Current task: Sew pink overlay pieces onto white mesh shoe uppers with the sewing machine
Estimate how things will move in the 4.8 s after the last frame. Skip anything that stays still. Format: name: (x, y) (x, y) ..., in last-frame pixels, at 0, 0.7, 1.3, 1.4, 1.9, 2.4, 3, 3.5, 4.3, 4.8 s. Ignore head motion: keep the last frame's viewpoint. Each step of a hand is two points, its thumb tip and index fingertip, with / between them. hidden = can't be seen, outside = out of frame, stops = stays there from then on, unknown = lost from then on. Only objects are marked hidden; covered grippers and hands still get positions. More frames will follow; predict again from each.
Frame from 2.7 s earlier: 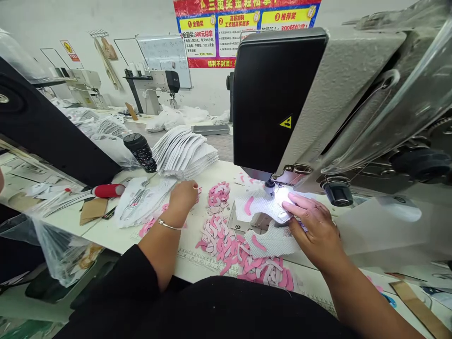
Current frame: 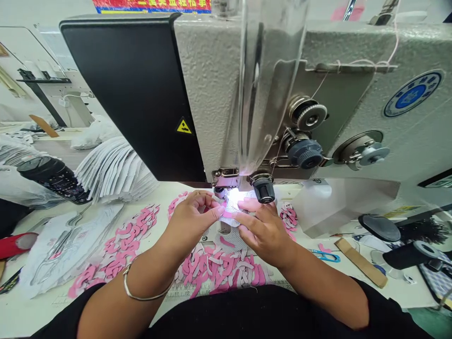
pink overlay piece: (227, 214) (226, 212) (229, 213) (230, 212) (231, 204) (231, 204) (232, 202) (232, 200) hidden hidden
left hand: (222, 207)/(218, 210) (222, 206)/(217, 209) (230, 207)/(224, 201) (231, 206)/(228, 207) (230, 202)/(228, 201) (232, 205)/(231, 199) (228, 202)/(225, 199) (218, 203)/(214, 200) (230, 202)/(229, 206) (224, 214)/(230, 208)
right hand: (245, 223)/(232, 216) (243, 220)/(231, 216) (245, 218)/(234, 216) (245, 217)/(235, 216) (244, 210)/(236, 208) (244, 209)/(237, 206) (243, 210)/(235, 205) (243, 210)/(233, 204) (246, 214)/(229, 205) (249, 213)/(237, 204)

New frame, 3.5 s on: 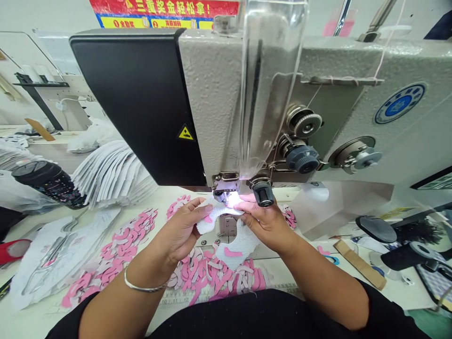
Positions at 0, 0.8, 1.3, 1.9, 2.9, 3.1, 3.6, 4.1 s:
white mesh shoe upper: (232, 226) (232, 224) (235, 229) (235, 229) (236, 230) (231, 230) (227, 235) (228, 233)
left hand: (217, 206)/(214, 203) (229, 205)/(229, 210) (224, 217)/(230, 211) (225, 212)/(227, 209) (226, 221)/(233, 210) (224, 218)/(230, 209) (221, 217)/(227, 208) (218, 212)/(221, 205)

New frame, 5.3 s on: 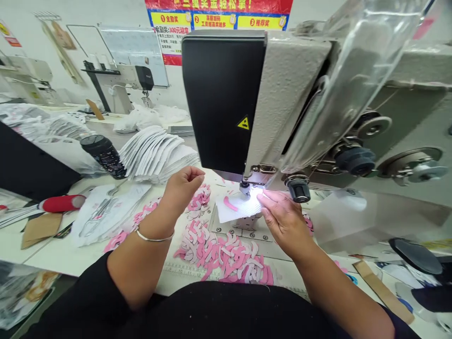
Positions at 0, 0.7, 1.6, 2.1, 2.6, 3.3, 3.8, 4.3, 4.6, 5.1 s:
white mesh shoe upper: (247, 204) (246, 203) (262, 202) (251, 206) (249, 212) stops
pink overlay piece: hidden (197, 199) (246, 217) (245, 205) (247, 207) (249, 206) (251, 207) (253, 202) stops
left hand: (204, 178)/(204, 179) (197, 206)/(194, 206) (246, 219)/(239, 221) (243, 202)/(241, 204) (247, 203)/(237, 205) (247, 201)/(238, 204) (252, 204)/(248, 202) (252, 200)/(249, 195) (253, 201)/(250, 196) (253, 200)/(250, 200)
right hand: (265, 210)/(258, 197) (263, 211)/(258, 197) (261, 226)/(253, 224) (259, 216)/(255, 205) (261, 218)/(254, 210) (262, 216)/(250, 208) (265, 213)/(253, 210) (265, 208)/(255, 206) stops

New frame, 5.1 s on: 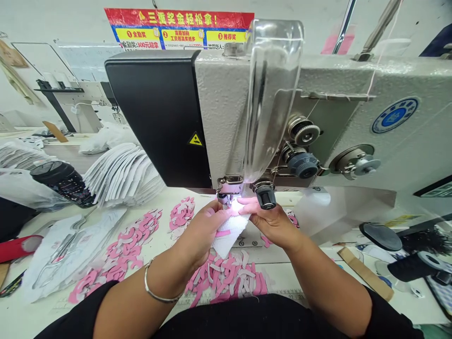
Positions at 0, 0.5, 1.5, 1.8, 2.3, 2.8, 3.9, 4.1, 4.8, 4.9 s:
white mesh shoe upper: (230, 225) (230, 223) (232, 211) (239, 207) (241, 210) (238, 209) (232, 237) (226, 239) (233, 247) (234, 249)
left hand: (234, 211)/(232, 210) (236, 209)/(230, 211) (217, 212)/(211, 215) (215, 197)/(211, 203) (227, 207)/(222, 212) (224, 200)/(223, 202) (205, 236)/(208, 233) (211, 258)/(218, 248) (140, 230)/(141, 232) (139, 235)/(137, 237)
right hand: (247, 214)/(236, 215) (248, 213)/(237, 211) (246, 220)/(233, 209) (239, 232)/(229, 213) (235, 232)/(227, 212) (235, 228)/(229, 212) (266, 222)/(257, 222) (248, 221)/(240, 209) (247, 223)/(239, 217) (247, 224)/(240, 217)

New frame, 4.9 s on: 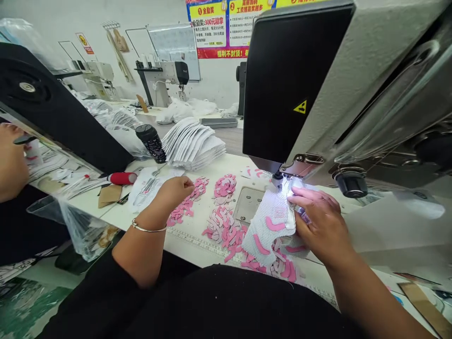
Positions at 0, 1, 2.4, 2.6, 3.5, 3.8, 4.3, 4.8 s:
pink overlay piece: hidden (187, 198) (280, 202) (282, 199) (281, 199) (281, 199) (283, 196) (284, 194)
left hand: (195, 190)/(193, 191) (186, 203)/(186, 204) (280, 197)/(272, 198) (282, 192)/(273, 193) (282, 192)/(274, 196) (282, 194)/(274, 197) (287, 190)/(278, 183) (288, 188)/(278, 184)

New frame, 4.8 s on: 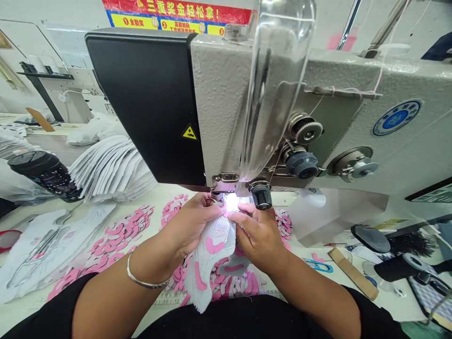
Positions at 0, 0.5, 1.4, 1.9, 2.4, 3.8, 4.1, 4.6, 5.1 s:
white mesh shoe upper: (219, 245) (220, 245) (218, 243) (213, 239) (210, 235) (218, 224) (220, 221) (217, 227) (224, 227)
pink overlay piece: (227, 213) (228, 209) (230, 203) hidden hidden hidden hidden hidden hidden
left hand: (229, 206)/(221, 202) (229, 209)/(222, 204) (220, 219)/(216, 212) (207, 222)/(204, 212) (174, 217)/(182, 207) (208, 197)/(212, 203) (209, 195)/(211, 204) (210, 216)/(212, 209) (214, 222)/(204, 228)
right hand: (238, 220)/(230, 215) (238, 220)/(229, 213) (235, 220)/(229, 209) (231, 221)/(228, 208) (237, 215)/(231, 204) (228, 228)/(227, 207) (230, 229)/(227, 211) (231, 227)/(228, 208) (265, 202)/(262, 202)

